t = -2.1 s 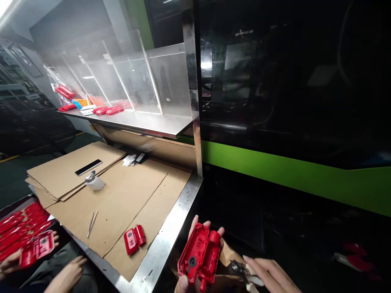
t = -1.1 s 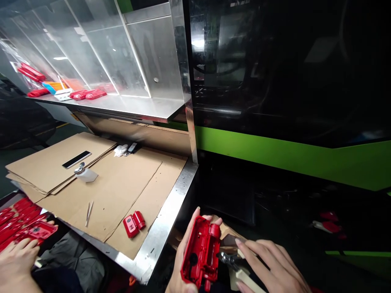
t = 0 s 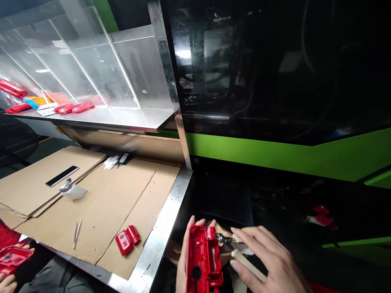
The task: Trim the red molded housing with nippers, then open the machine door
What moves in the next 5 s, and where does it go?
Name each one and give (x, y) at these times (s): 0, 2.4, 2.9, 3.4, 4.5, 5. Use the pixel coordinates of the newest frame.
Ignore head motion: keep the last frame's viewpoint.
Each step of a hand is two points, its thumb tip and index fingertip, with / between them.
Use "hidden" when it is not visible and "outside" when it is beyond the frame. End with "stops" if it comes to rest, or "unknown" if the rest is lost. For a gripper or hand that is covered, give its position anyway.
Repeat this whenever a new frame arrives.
red molded plastic housing: (203, 260) hidden hidden (207, 273) outside outside
cream-handled metal nippers: (232, 246) (237, 260) (251, 234) (261, 216) (213, 281) (208, 281)
right hand: (236, 257)/(233, 233) (237, 257)/(237, 261) unknown

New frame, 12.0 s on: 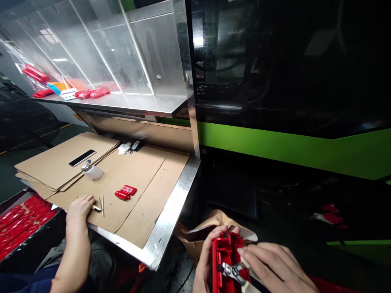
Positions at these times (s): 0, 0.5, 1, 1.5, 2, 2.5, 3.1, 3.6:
red molded plastic housing: (229, 264) (228, 264) (214, 255) (217, 248) (214, 251) (211, 249) (214, 253) (215, 251)
cream-handled metal nippers: hidden hidden (251, 254) (238, 262) (222, 268) (214, 264) (216, 263) (217, 261)
left hand: (175, 254)/(174, 216) (82, 242)/(80, 228) (177, 232)/(187, 221) (191, 229)/(227, 214) (192, 228)/(229, 217) (191, 226)/(227, 217) (198, 225)/(236, 225) (200, 224)/(239, 225)

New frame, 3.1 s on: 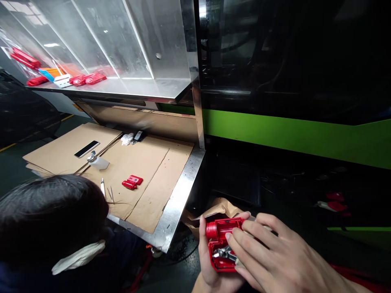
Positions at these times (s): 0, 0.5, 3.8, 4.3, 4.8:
red molded plastic housing: (225, 243) (226, 242) hidden hidden (214, 238)
cream-handled metal nippers: (229, 255) (230, 253) (251, 250) (239, 273) (297, 197)
right hand: (242, 246)/(228, 243) (248, 245)/(231, 241) (258, 287)/(244, 245) (241, 277)/(246, 279) (287, 202)/(294, 201)

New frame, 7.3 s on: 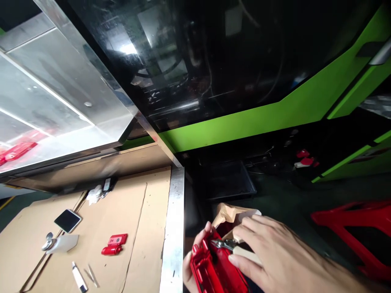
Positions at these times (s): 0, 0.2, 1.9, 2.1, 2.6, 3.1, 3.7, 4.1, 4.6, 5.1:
red molded plastic housing: hidden hidden hidden (237, 261) (241, 263) (244, 263) (244, 260) (237, 265) (239, 260) (225, 262)
cream-handled metal nippers: (231, 246) (242, 229) (263, 258) (266, 228) (264, 228) (260, 229) (256, 229) (266, 221) (274, 241) (246, 171)
right hand: (235, 250)/(233, 240) (245, 239)/(240, 225) (261, 257)/(261, 250) (271, 243)/(257, 217) (271, 235)/(258, 215) (265, 228)/(252, 211) (265, 227)/(259, 222) (264, 230)/(264, 212) (265, 237)/(270, 244) (250, 175)/(251, 174)

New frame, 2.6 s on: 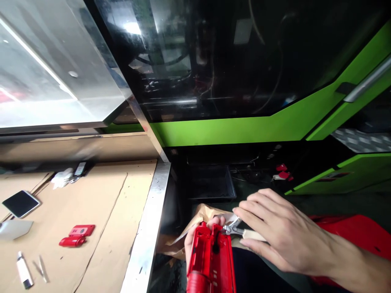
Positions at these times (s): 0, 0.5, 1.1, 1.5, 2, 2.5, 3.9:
red molded plastic housing: (211, 260) (214, 261) (215, 258) (207, 262) (209, 259) (196, 259) (195, 270)
cream-handled metal nippers: (238, 230) (234, 230) (231, 230) (241, 222) (245, 242) (231, 175) hidden
left hand: (200, 254)/(202, 222) (185, 285)/(199, 225) (196, 269)/(199, 224) (177, 271)/(197, 230) (185, 263)/(199, 226) (155, 254)/(198, 224) (162, 265)/(190, 227)
right hand: (243, 236)/(234, 217) (239, 229)/(230, 212) (239, 229)/(235, 224) (238, 231)/(241, 214) (237, 237)/(241, 244) (234, 179)/(234, 178) (236, 261)/(206, 239)

